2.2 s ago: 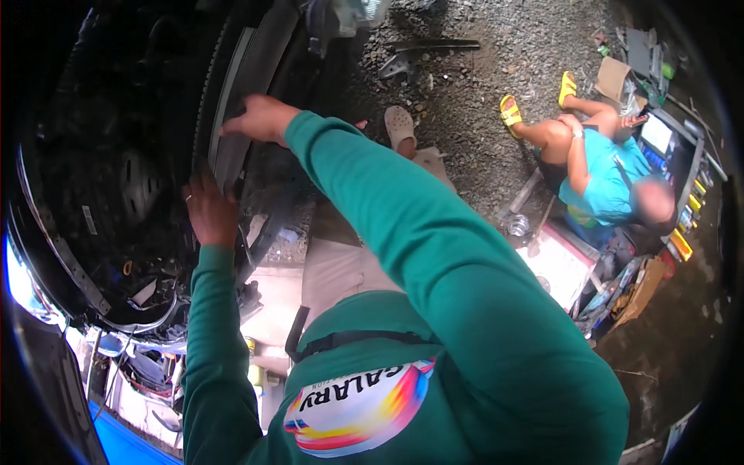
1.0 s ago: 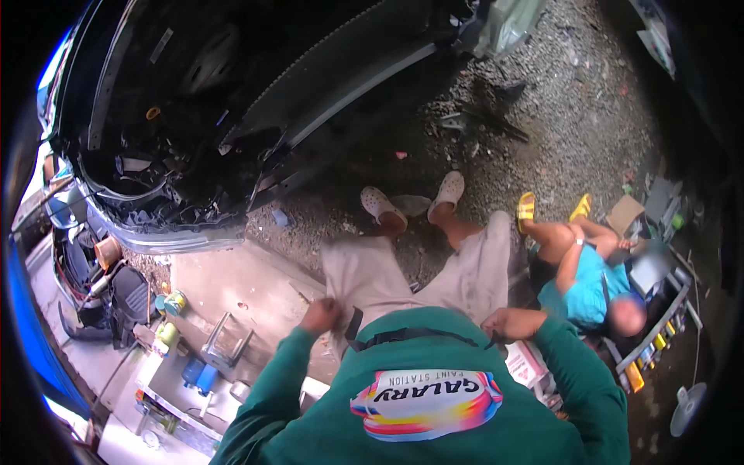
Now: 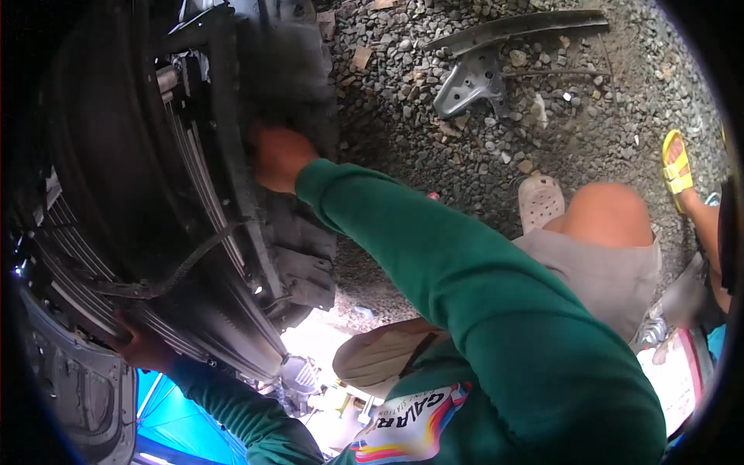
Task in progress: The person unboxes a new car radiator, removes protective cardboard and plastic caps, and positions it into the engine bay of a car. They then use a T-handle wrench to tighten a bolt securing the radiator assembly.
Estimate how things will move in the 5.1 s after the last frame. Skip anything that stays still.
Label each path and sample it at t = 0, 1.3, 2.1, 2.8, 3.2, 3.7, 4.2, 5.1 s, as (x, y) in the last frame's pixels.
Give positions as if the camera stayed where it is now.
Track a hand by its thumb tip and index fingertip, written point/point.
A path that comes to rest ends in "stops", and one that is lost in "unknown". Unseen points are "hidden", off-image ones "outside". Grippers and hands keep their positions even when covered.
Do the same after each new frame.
silver finned radiator assembly: (99, 279) (80, 278) (87, 269) (91, 260) (79, 261) (161, 249) (148, 249) (135, 256)
left hand: (115, 307)/(105, 327) (120, 332)/(106, 331) (109, 310)/(110, 325) (110, 297)/(95, 311) (103, 284)/(93, 298) (128, 259)/(96, 289) (98, 274)/(75, 288) (117, 287)/(85, 328)
right hand: (266, 163)/(262, 143) (214, 105)/(216, 100) (205, 117)/(221, 96) (218, 122)/(221, 87) (226, 128)/(216, 88) (267, 133)/(250, 111) (265, 335)/(252, 280) unknown

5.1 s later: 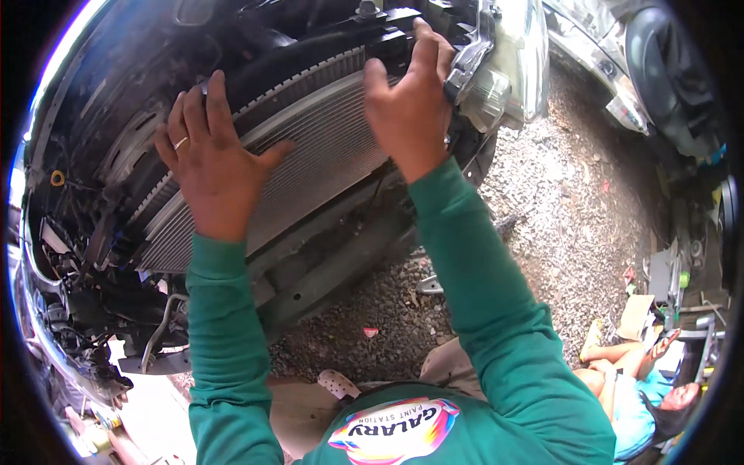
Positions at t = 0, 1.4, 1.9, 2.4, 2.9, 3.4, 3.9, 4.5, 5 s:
silver finned radiator assembly: (296, 157) (259, 181) (234, 182) (226, 197) (230, 190) (228, 189) (242, 177) (298, 149) (309, 145)
left hand: (279, 141)/(220, 70) (299, 139)/(239, 74) (283, 124)/(227, 74) (159, 252)/(109, 234) (147, 251)/(112, 216) (134, 236)/(99, 212) (148, 224)/(112, 187) (326, 87)/(303, 23) (377, 63)/(346, 14)
right hand: (371, 64)/(414, 25) (385, 46)/(410, 26) (382, 37)/outside (380, 39)/(402, 5) (391, 36)/(409, 5) (383, 31)/(407, 6) (402, 32)/(426, 8) (384, 48)/(415, 11) (394, 50)/(421, 5)

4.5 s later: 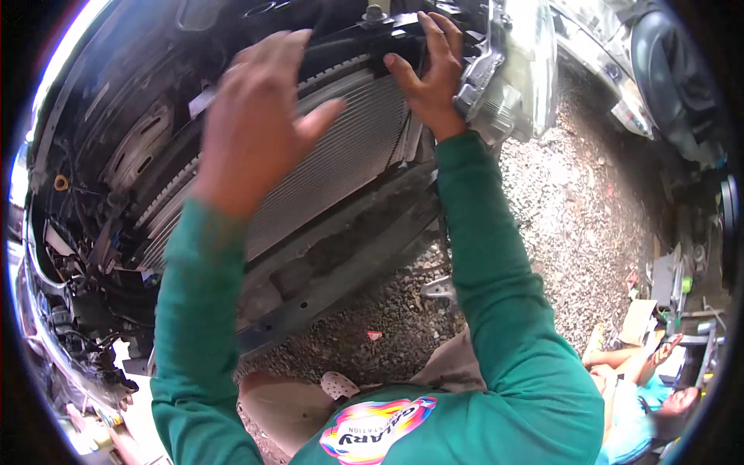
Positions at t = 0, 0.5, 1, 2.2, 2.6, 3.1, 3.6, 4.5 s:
silver finned radiator assembly: (305, 157) (314, 155) (263, 184) (267, 184) (267, 180) (272, 175) stops
bent silver AC pipe: (150, 339) (150, 339) (150, 339) (170, 323) (153, 313) (158, 290) (159, 284) (166, 300)
left hand: (333, 97)/(309, 31) (383, 71)/(352, 21) (279, 183)/(257, 139) (185, 298)/(167, 299) (155, 312)/(148, 315) (157, 297)/(148, 287) (157, 295)/(145, 286) (166, 307)/(144, 288)
right hand: (390, 55)/(422, 18) (400, 57)/(428, 11) (405, 50)/(430, 18) (412, 51)/(441, 22) (414, 51)/(440, 24) (416, 50)/(443, 23) stops

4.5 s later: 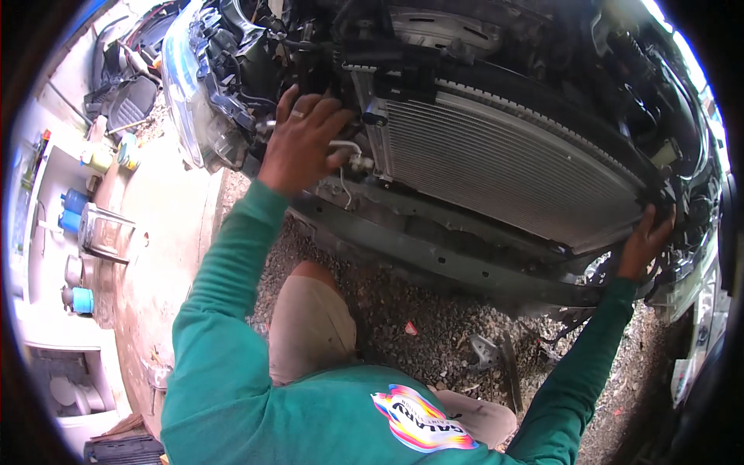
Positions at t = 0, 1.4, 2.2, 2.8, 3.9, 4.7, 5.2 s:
silver finned radiator assembly: (506, 160) (509, 167) (490, 194) (508, 166) stops
metal T-handle wrench: hidden hidden hidden hidden hidden (534, 401) (325, 232)
bent silver AC pipe: (314, 139) (296, 159) (316, 159) (310, 162) stops
left hand: (342, 147)/(347, 114) (374, 133)/(365, 137) (349, 170)/(345, 166) (257, 355)/(252, 355) (387, 172)/(378, 151) (419, 215)/(417, 198) (254, 321)/(282, 270)
right hand: (654, 205)/(672, 204) (649, 206)/(672, 205) (578, 241)/(598, 223) (605, 240)/(612, 220) (481, 401)/(480, 401) (546, 400)/(540, 403) (331, 208)/(320, 214)

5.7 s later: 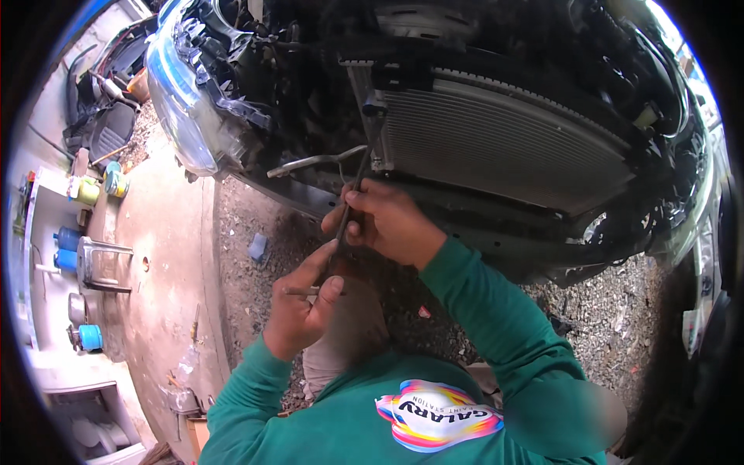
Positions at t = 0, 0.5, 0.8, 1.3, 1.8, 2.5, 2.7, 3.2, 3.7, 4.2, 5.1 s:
left hand: (339, 282)/(332, 246) (342, 284)/(336, 248) (352, 274)/(341, 239) (352, 261)/(344, 232) (270, 263)/(302, 245) (329, 369)/(370, 318) (357, 322)/(334, 260) (351, 385)/(368, 328) (334, 297)/(320, 265) (345, 335)/(329, 297) (299, 284)/(286, 249)
right hand: (351, 193)/(345, 198) (355, 196)/(348, 201) (359, 194)/(348, 195) (358, 192)/(346, 194) (348, 193)/(341, 198) (345, 181)/(335, 188) (349, 180)/(339, 186) (340, 186)/(339, 191) (346, 182)/(348, 189) (353, 180)/(344, 193) (361, 171)/(356, 178)

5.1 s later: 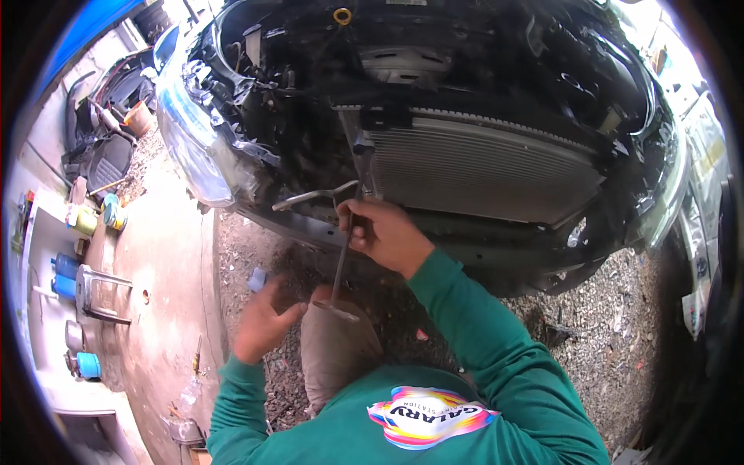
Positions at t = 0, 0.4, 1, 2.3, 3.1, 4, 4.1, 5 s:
metal T-handle wrench: (348, 236) (341, 235) (348, 244) (352, 240) (357, 235) (334, 334) (333, 360) hidden
left hand: (302, 307)/(288, 277) (305, 293)/(294, 259) (332, 298)/(387, 309) (366, 260)/(352, 287) (366, 253)/(369, 262) (326, 350)/(332, 347) (326, 371)/(331, 366) (336, 207)/(329, 204)
right hand: (352, 202)/(348, 210) (349, 202)/(352, 209) (353, 206)/(342, 222) (361, 193)/(349, 206) (382, 155)/(365, 156) (369, 185)/(357, 180) (360, 205)/(342, 201) (382, 218)/(384, 211)

